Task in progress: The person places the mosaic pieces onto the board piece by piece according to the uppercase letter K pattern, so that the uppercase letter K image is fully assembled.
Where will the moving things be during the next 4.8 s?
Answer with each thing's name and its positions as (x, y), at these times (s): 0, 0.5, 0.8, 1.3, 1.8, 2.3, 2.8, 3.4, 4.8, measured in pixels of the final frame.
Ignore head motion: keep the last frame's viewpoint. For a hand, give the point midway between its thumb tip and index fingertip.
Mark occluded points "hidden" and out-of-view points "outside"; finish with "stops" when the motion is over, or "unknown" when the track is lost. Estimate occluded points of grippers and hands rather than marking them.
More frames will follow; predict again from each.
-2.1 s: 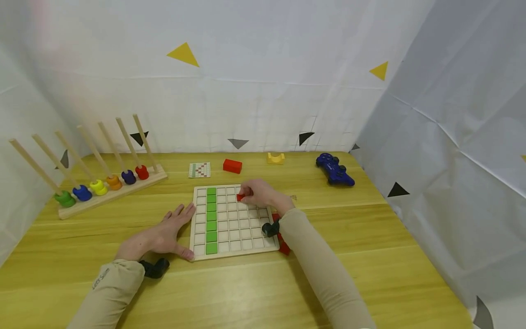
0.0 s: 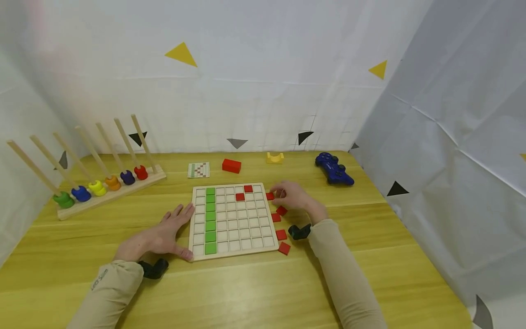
red square mosaic tile: (270, 196) (270, 197) (270, 198) (271, 198) (271, 199) (264, 193) (234, 196) (231, 206) (231, 206)
right hand: (276, 197) (276, 197) (277, 199) (277, 200) (278, 200) (271, 194) (242, 197) (238, 208) (236, 207)

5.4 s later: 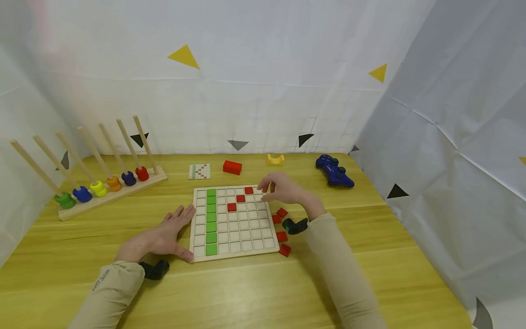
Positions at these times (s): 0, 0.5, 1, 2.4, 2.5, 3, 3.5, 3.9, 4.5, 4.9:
red square mosaic tile: (282, 213) (282, 213) (281, 212) (281, 208) (281, 208) (275, 204) (236, 207) (222, 216) stops
right hand: (265, 195) (289, 204) (288, 213) (289, 210) (289, 210) (282, 206) (245, 210) (232, 218) stops

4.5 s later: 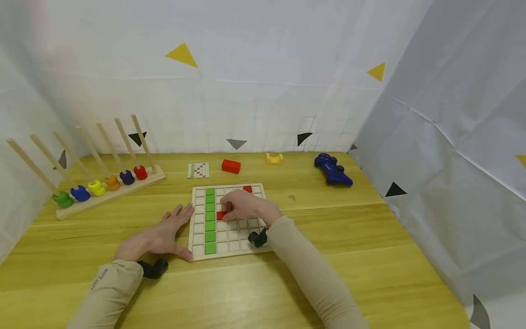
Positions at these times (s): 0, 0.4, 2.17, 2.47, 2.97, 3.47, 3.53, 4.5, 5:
red square mosaic tile: hidden hidden (275, 216) (274, 217) (275, 214) (252, 205) (247, 205) (233, 223) (231, 225)
right hand: (230, 218) (229, 218) (281, 218) (281, 218) (282, 215) (259, 208) (255, 209) (240, 226) (239, 227)

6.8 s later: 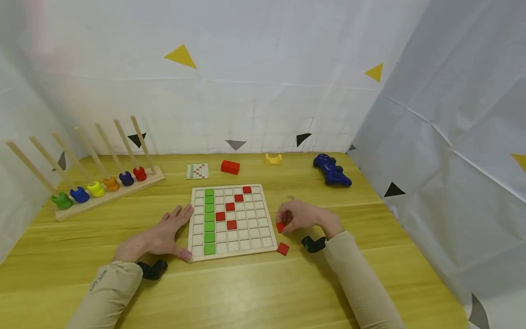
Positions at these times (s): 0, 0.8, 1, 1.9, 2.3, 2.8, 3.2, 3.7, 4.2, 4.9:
red square mosaic tile: (280, 228) (280, 224) (279, 223) (250, 226) (245, 234) stops
red square mosaic tile: (283, 249) (283, 249) (283, 249) (283, 249) (283, 249) (283, 249) (283, 249) (283, 249) (281, 248) (285, 236)
right hand: (286, 230) (286, 226) (283, 226) (255, 229) (251, 236) (249, 237) (249, 236) (251, 232) (284, 241) (292, 238)

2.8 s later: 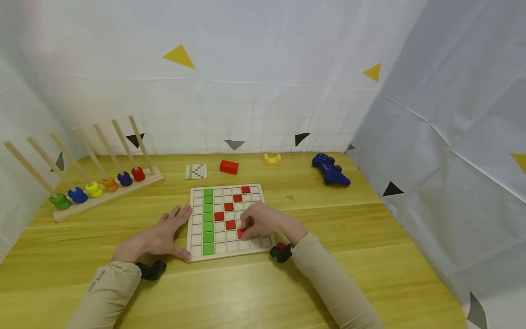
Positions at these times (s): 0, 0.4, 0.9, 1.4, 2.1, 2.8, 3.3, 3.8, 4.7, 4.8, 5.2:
red square mosaic tile: (281, 246) (281, 246) (281, 246) (280, 248) (284, 236) (281, 232) (272, 230) (255, 243) stops
right hand: (248, 237) (248, 236) (250, 232) (283, 240) (291, 238) (289, 234) (280, 234) (264, 245) (262, 245) (262, 245) (265, 235)

